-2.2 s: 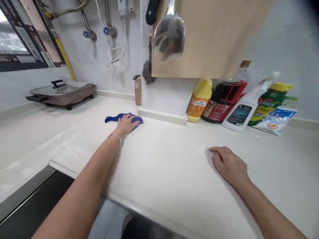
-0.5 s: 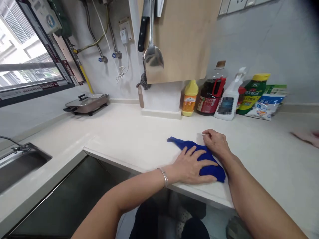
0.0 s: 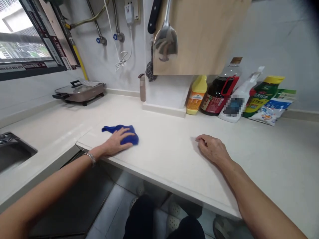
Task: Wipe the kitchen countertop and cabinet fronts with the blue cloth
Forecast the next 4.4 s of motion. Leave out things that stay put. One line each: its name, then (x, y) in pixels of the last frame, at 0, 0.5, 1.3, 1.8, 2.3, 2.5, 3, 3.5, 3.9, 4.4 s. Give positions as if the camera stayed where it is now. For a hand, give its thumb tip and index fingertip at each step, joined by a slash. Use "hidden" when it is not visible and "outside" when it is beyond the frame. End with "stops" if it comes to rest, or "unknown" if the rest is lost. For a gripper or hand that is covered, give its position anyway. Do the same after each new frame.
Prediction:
blue cloth: (123, 133) (125, 117) (199, 145) (224, 176) (177, 180) (141, 164) (148, 138) (219, 143) (206, 119) (185, 135)
left hand: (132, 145)/(134, 137) (143, 121)/(136, 116) (194, 151)/(197, 138) (139, 127)/(142, 130) (142, 128)/(144, 130) (140, 125)/(143, 126) (131, 119)/(133, 121) (145, 132)/(147, 133) stops
right hand: (201, 141)/(196, 141) (188, 144)/(183, 145) (199, 137)/(198, 128) (229, 178)/(228, 173) (178, 180)/(179, 177) (142, 160)/(143, 156) (150, 142)/(147, 139) (220, 140)/(219, 135) (201, 115)/(205, 114) (180, 138)/(182, 131)

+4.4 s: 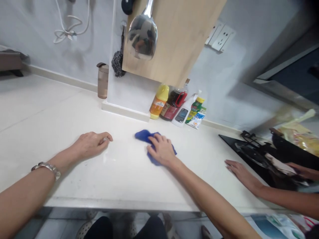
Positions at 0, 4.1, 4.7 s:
blue cloth: (153, 143) (131, 128) (92, 125)
left hand: (107, 142)/(110, 143) outside outside
right hand: (148, 147)/(149, 138) (124, 125)/(130, 124) (79, 124)/(83, 120)

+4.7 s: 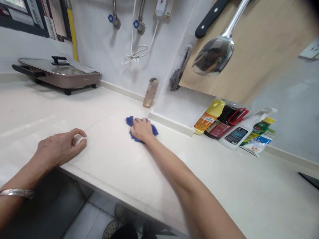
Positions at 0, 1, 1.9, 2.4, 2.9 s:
blue cloth: (141, 129) (194, 205) (78, 136) (130, 115) (138, 114)
left hand: (86, 138)/(84, 137) (15, 167)/(27, 156) (7, 164)/(25, 154) unknown
right hand: (133, 126)/(134, 123) (185, 209)/(174, 189) (65, 136)/(64, 129) (124, 112)/(123, 109) (132, 110)/(133, 109)

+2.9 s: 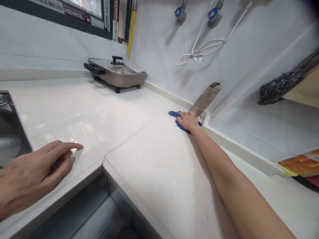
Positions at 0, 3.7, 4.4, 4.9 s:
blue cloth: (183, 121) outside outside hidden
right hand: (177, 115)/(178, 113) (315, 190)/(308, 190) outside/(278, 232) unknown

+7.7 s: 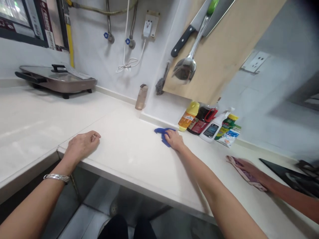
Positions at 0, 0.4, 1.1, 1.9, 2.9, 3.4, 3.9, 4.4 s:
blue cloth: (165, 135) (178, 165) (167, 124) (150, 112) (154, 148) (168, 152) (181, 146) (174, 142)
left hand: (96, 139)/(99, 139) (97, 139)/(99, 139) (95, 138)/(98, 139) (97, 139)/(98, 140) (96, 140)/(97, 138) (160, 149)/(156, 142) (171, 116)/(168, 117) (163, 109)/(159, 106)
right hand: (165, 135)/(165, 132) (177, 165)/(175, 159) (171, 121)/(171, 120) (145, 112)/(143, 108) (165, 148)/(160, 143) (178, 156)/(176, 150) (197, 142)/(190, 140) (194, 147)/(187, 146)

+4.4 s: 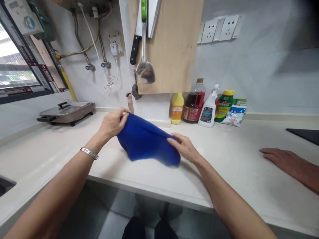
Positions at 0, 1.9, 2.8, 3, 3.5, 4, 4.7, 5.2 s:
blue cloth: (148, 141) (152, 135) (156, 140) (151, 115) (146, 158) (147, 148) (179, 168) (165, 146)
left hand: (128, 115)/(129, 113) (137, 111)/(136, 115) (132, 130)/(136, 126) (128, 95)/(131, 90) (122, 173)/(123, 171) (126, 140)/(127, 133) (86, 155)/(87, 150) (83, 158)/(83, 150)
right hand: (167, 140)/(164, 141) (175, 105)/(172, 111) (177, 117)/(170, 117) (181, 90)/(173, 90) (174, 174)/(164, 171) (155, 142)/(151, 134) (183, 173)/(173, 159) (158, 145)/(155, 140)

